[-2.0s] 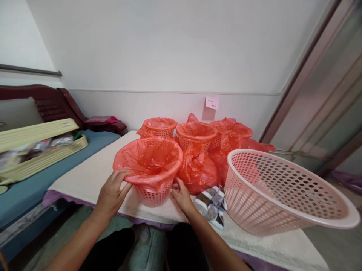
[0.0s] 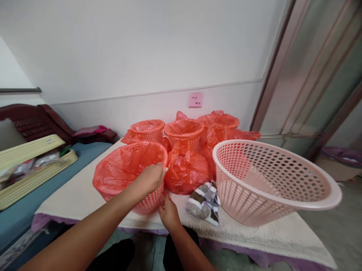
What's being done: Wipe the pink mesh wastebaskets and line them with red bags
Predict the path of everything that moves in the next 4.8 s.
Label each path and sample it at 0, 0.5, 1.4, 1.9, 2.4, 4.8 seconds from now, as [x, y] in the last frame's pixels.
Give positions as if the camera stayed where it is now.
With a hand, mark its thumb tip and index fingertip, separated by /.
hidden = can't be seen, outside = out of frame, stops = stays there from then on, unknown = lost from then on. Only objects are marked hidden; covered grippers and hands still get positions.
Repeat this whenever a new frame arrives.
left hand: [167, 168]/[163, 174] [160, 174]/[155, 181] [172, 160]/[165, 156] [166, 161]/[162, 169] [170, 154]/[163, 150] [145, 185]/[142, 184]

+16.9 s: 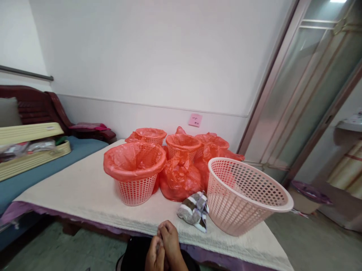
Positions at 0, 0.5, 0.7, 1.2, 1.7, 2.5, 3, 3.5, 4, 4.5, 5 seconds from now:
red plastic bag: [135, 160] [135, 160] [135, 160] [135, 160] [135, 160] [135, 160] [135, 160] [136, 159] [134, 160] [128, 162] [130, 162]
left hand: [163, 238]/[165, 242] [159, 221]/[156, 212] [152, 199]/[131, 175] [149, 201]/[119, 165] [156, 231]/[151, 245] [140, 244]/[133, 258] [121, 199]/[120, 205] [115, 166]/[114, 167] [112, 166]/[105, 168] [100, 168]/[97, 167] [107, 165]/[101, 164]
right hand: [160, 225]/[160, 230] [169, 215]/[171, 205] [191, 197]/[205, 175] [203, 195]/[226, 165] [177, 218]/[175, 221] [186, 214]/[184, 209] stops

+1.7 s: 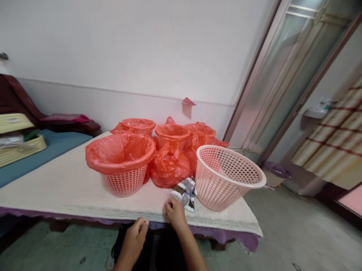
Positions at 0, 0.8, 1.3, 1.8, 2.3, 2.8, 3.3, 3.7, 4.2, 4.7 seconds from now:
red plastic bag: [121, 151] [121, 151] [121, 151] [123, 151] [121, 152] [114, 155] [117, 154] stops
left hand: [148, 217]/[143, 230] [133, 230]/[127, 244] [109, 193]/[109, 198] [100, 160]/[99, 161] [96, 160]/[88, 163] [83, 163]/[78, 163] [90, 159]/[83, 159] [87, 159]/[84, 163] [88, 162]/[88, 164] unknown
right hand: [168, 203]/[166, 207] [177, 199]/[175, 195] [176, 202]/[177, 192] [177, 201]/[177, 193] [176, 201]/[177, 193] [177, 201]/[177, 193] [177, 201]/[177, 193] [177, 202]/[176, 194] [177, 202]/[177, 194] [157, 187]/[156, 178]

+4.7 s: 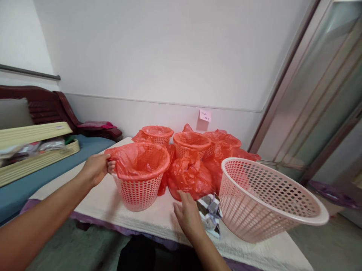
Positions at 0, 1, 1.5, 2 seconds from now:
red plastic bag: [139, 163] [140, 160] [142, 157] [147, 150]
right hand: [178, 203]/[177, 192] [148, 179]/[151, 170] [162, 144]/[159, 147] [165, 128]/[164, 131]

